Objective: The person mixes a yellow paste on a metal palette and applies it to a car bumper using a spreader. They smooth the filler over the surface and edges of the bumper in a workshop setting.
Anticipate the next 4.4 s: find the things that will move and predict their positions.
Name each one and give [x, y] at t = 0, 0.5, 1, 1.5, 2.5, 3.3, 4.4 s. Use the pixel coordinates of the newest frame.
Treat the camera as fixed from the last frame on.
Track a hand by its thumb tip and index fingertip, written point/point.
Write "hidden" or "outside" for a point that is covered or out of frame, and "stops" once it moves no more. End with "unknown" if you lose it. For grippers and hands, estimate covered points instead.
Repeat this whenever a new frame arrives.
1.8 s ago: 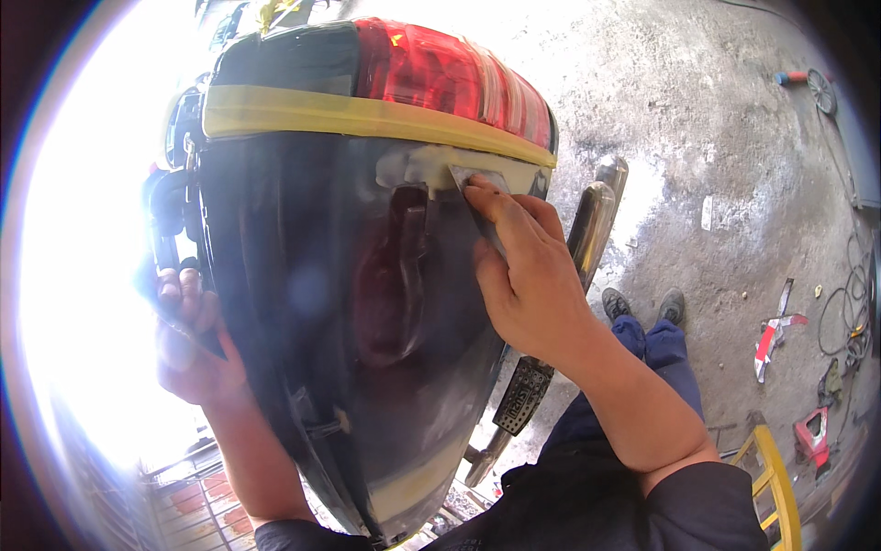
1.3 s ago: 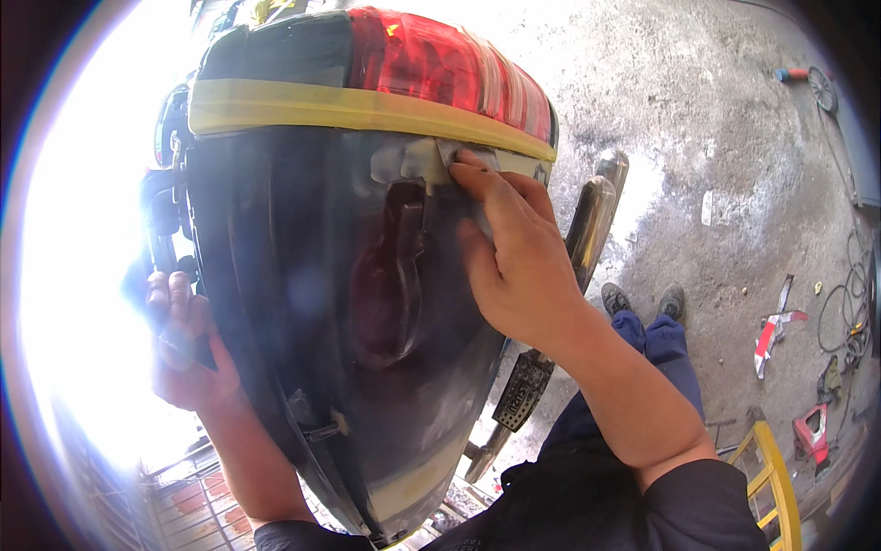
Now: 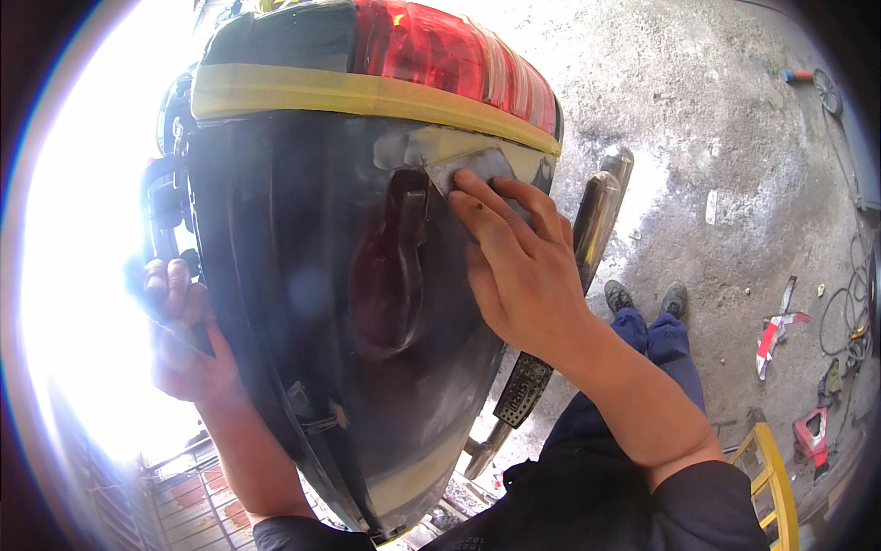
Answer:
small metal spreader: [471, 179] [477, 199] [381, 341] [493, 204] [504, 227] [495, 184] [499, 187]
metal palette with yellow paste: [168, 314] [166, 313] [248, 231] [246, 199] [265, 167] [252, 164] [247, 163]
left hand: [149, 302]/[136, 252] [149, 304]/[136, 253] [239, 329]/[211, 246] [183, 257]/[169, 186] [211, 242]/[211, 149] [215, 241]/[219, 154] [207, 258]/[199, 156]
right hand: [486, 254]/[462, 200] [493, 266]/[466, 221] [466, 413]/[427, 388] [503, 271]/[481, 234] [511, 317]/[508, 256] [513, 250]/[483, 213] [504, 256]/[478, 221]

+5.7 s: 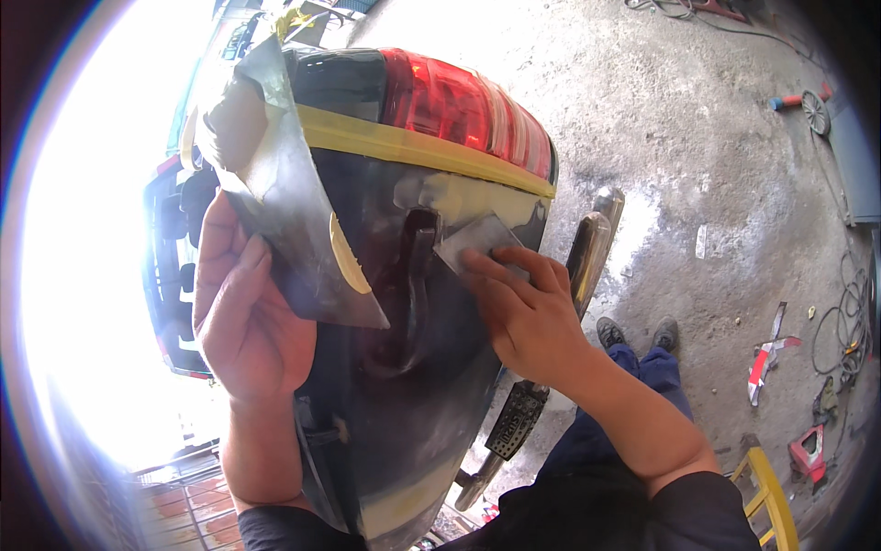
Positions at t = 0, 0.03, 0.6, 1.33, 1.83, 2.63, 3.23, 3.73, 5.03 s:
small metal spreader: [482, 251] [484, 252] [476, 215] [456, 205] [473, 252] [471, 218] [430, 242] [424, 222] [469, 216]
metal palette with yellow paste: [286, 190] [286, 191] [276, 194] [277, 195] [275, 194] [262, 193] [266, 191] [266, 187] [257, 197]
left hand: [247, 259]/[247, 175] [246, 260]/[247, 177] [236, 267]/[233, 182] [233, 267]/[230, 180] [230, 262]/[226, 184] [228, 256]/[224, 186] [230, 258]/[227, 183] [230, 259]/[231, 178] [225, 265]/[220, 183]
right hand: [497, 298]/[474, 269] [497, 299]/[477, 269] [475, 279]/[463, 238] [462, 267]/[452, 224] [484, 304]/[468, 270] [475, 284]/[465, 232] [443, 310]/[418, 259] [426, 302]/[407, 244] [481, 280]/[456, 241]

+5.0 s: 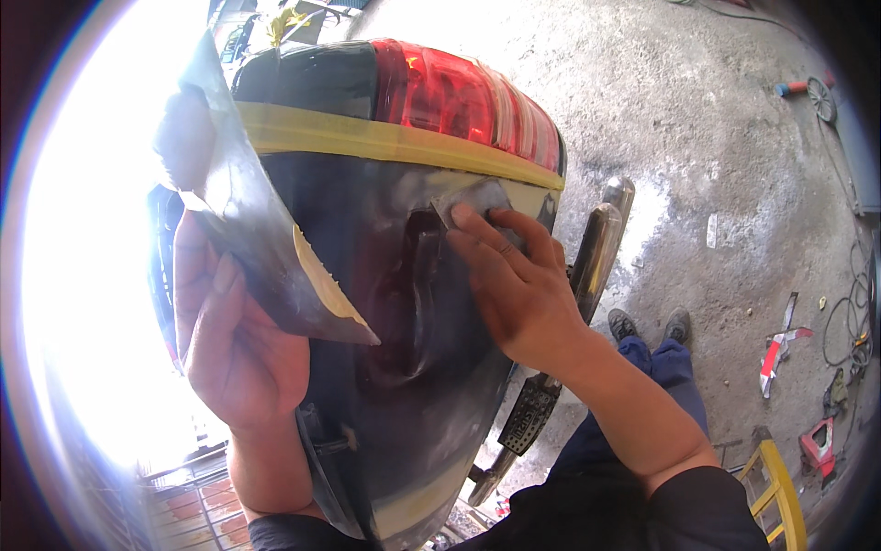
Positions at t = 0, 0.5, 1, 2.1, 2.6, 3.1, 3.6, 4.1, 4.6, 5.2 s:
small metal spreader: [476, 214] [499, 237] [488, 238] [563, 258] [646, 522] outside outside hidden [718, 549] [616, 285]
metal palette with yellow paste: [248, 207] [244, 214] [245, 212] [267, 222] [482, 536] outside outside [566, 539] [548, 469] [189, 265]
left hand: [217, 281]/[208, 194] [214, 282]/[209, 196] [208, 269]/[195, 202] [237, 285]/[234, 198] outside/[425, 462] outside outside [512, 542]/[541, 500] [516, 493]/[509, 440] [168, 333]/[147, 252]
right hand: [490, 281]/[463, 241] [502, 303]/[478, 263] [500, 303]/[471, 269] [568, 347]/[579, 262] outside/[683, 314] unknown

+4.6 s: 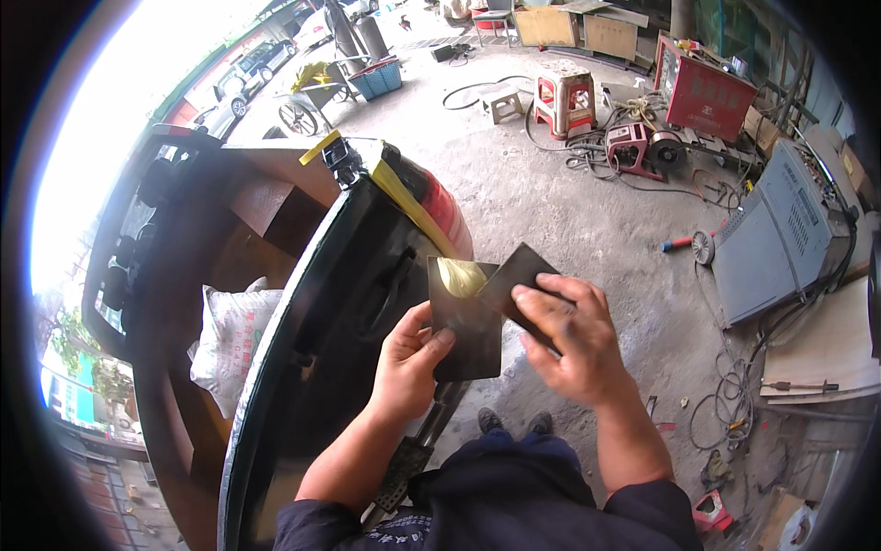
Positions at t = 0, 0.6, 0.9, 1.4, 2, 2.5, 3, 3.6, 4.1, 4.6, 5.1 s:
small metal spreader: [526, 289] [490, 313] [460, 293] [443, 274] [442, 273] [428, 293] [429, 278] [425, 274] [436, 273] [440, 288] [423, 304]
metal palette with yellow paste: [464, 317] [338, 198] [315, 203] [247, 231] [229, 234] [222, 226] [229, 228] [231, 221] [235, 214] [232, 216] [225, 224]
left hand: [448, 335]/[451, 301] [314, 211]/[317, 174] [303, 194]/[317, 158] [242, 198]/[249, 162] [226, 196]/[233, 162] [225, 193]/[232, 162] stops
right hand: [528, 333]/[523, 299] [494, 335]/[495, 308] [462, 315]/[465, 286] [437, 297]/[448, 267] [434, 296]/[443, 265] [422, 322]/[428, 290] [424, 308]/[430, 277] [420, 304]/[426, 273] [431, 303]/[439, 271] [437, 315]/[440, 286] [424, 333]/[425, 304]

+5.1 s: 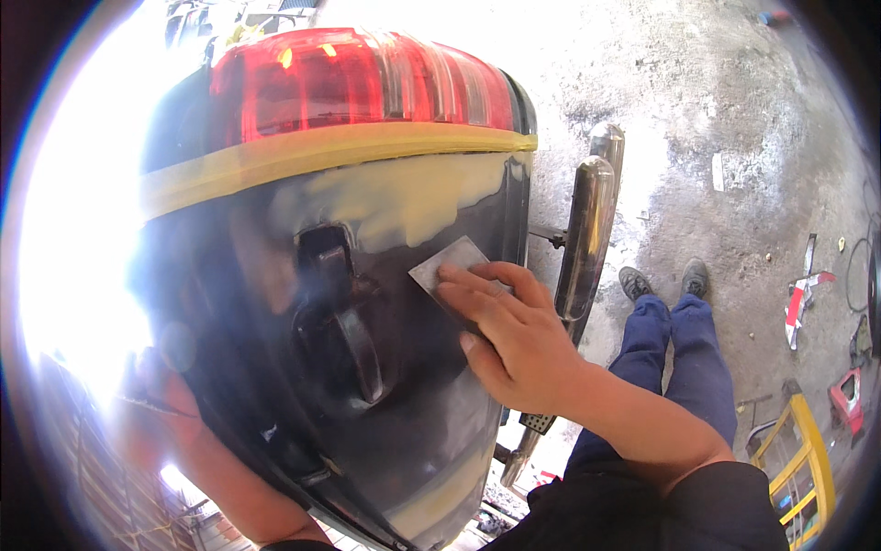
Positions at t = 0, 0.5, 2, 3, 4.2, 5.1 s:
small metal spreader: [452, 274] [476, 190] [481, 231] [426, 289] [453, 223] [534, 228]
metal palette with yellow paste: [145, 399] [129, 399] [112, 401] [173, 369] [169, 375] [169, 365]
left hand: [111, 382]/[97, 340] [106, 390]/[91, 347] [84, 394]/[73, 343] [110, 382]/[106, 322] [114, 367]/[115, 305] [126, 363]/[118, 307]
right hand: [478, 326]/[451, 279] [491, 241]/[476, 177] [489, 286]/[474, 232] [461, 397]/[427, 333] [478, 269]/[443, 266] [548, 292]/[524, 240]

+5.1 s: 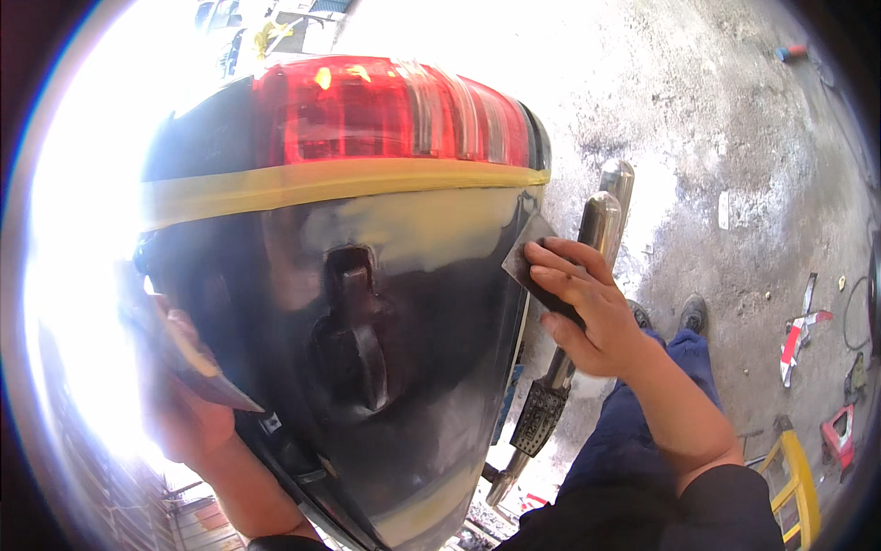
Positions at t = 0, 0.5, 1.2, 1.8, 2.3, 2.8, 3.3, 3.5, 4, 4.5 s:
small metal spreader: [540, 262] [391, 300] [433, 239] [502, 225] [529, 236] [502, 248] [436, 370] [403, 345] [443, 294] [536, 226]
metal palette with yellow paste: [182, 351] [200, 354] [182, 362] [173, 405] [166, 383] [169, 365] [272, 280] [253, 285] [248, 260] [204, 321]
left hand: [139, 343]/[136, 288] [143, 344]/[150, 279] [142, 353]/[123, 274] [142, 373]/[121, 295] [138, 361]/[125, 295] [130, 355]/[125, 290] [218, 339]/[208, 254] [232, 338]/[205, 270] [245, 337]/[208, 286] [165, 370]/[131, 322]
right hand: [547, 321]/[530, 273] [444, 355]/[411, 338] [477, 274]/[435, 269] [530, 264]/[504, 245] [557, 274]/[529, 243] [506, 296]/[503, 244] [469, 465]/[440, 371] [425, 428]/[404, 354] [470, 370]/[426, 325] [535, 257]/[536, 209]

